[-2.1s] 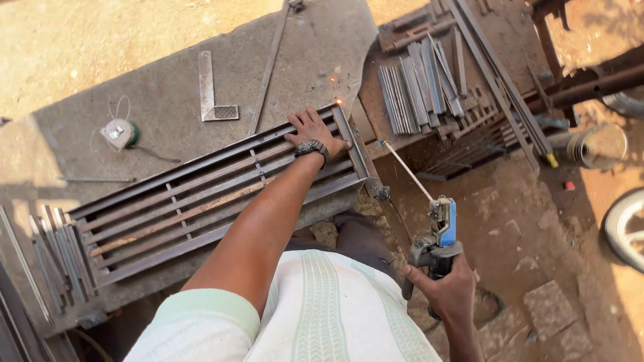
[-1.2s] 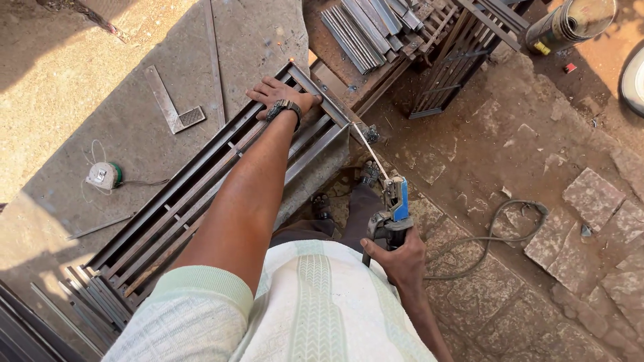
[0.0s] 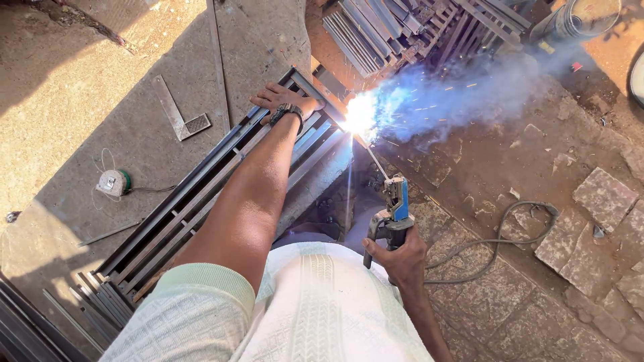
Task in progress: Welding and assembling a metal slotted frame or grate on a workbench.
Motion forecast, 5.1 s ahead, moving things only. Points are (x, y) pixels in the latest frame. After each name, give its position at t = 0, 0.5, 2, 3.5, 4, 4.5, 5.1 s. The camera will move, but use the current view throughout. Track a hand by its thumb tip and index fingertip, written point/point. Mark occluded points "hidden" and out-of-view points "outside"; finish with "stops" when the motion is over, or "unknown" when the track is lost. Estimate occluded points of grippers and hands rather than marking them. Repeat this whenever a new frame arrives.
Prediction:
blue welding electrode holder with rod: (395, 209) (394, 210) (392, 207) (488, 203) (464, 194) (437, 183) (290, 268)
short steel angle piece: hidden hidden hidden (366, 20) (365, 32) (218, 230) (152, 281)
left hand: (324, 101)/(264, 85) (324, 103)/(265, 85) (316, 101)/(261, 86) (394, 28)/(373, 43) (380, 44)/(374, 48) (231, 244)/(212, 225) (165, 292)/(153, 286)
right hand: (365, 242)/(390, 220) (364, 241)/(390, 226) (363, 239)/(390, 223) (460, 229)/(480, 219) unknown

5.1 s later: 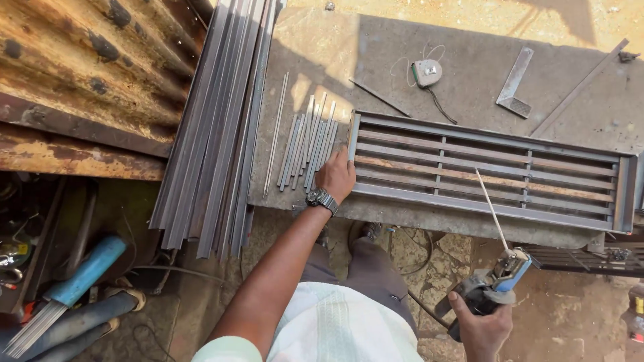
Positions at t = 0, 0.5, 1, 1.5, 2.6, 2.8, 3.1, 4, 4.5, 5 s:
blue welding electrode holder with rod: (499, 282) (477, 282) (468, 281) (468, 286) (468, 293) (466, 290) (450, 274) (397, 176) (391, 167) (395, 169)
left hand: (350, 164)/(344, 148) (351, 161)/(344, 145) (359, 156)/(345, 140) (366, 122)/(352, 117) (365, 128)/(344, 122) (352, 167)/(343, 169) (346, 178)/(336, 181) (342, 177)/(334, 184) stops
right hand: (455, 294)/(487, 285) (435, 296)/(465, 287) (425, 295)/(456, 282) (424, 296)/(457, 284) (421, 302)/(454, 292) (419, 300)/(453, 291) (408, 290)/(441, 275) (368, 208)/(393, 194) (362, 199)/(388, 185) (366, 201)/(392, 186)

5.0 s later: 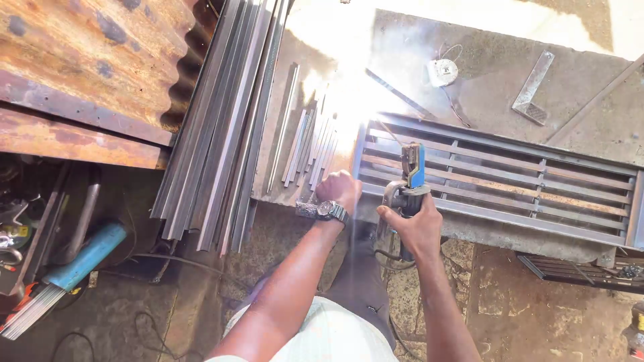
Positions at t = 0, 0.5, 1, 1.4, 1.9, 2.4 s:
blue welding electrode holder with rod: (413, 177) (412, 176) (413, 176) (413, 176) (415, 176) (435, 206)
right hand: (382, 209)/(409, 193) (382, 209)/(408, 192) (382, 210)/(408, 194) (384, 210)/(408, 197) (384, 209)/(409, 194) (397, 235)/(423, 220)

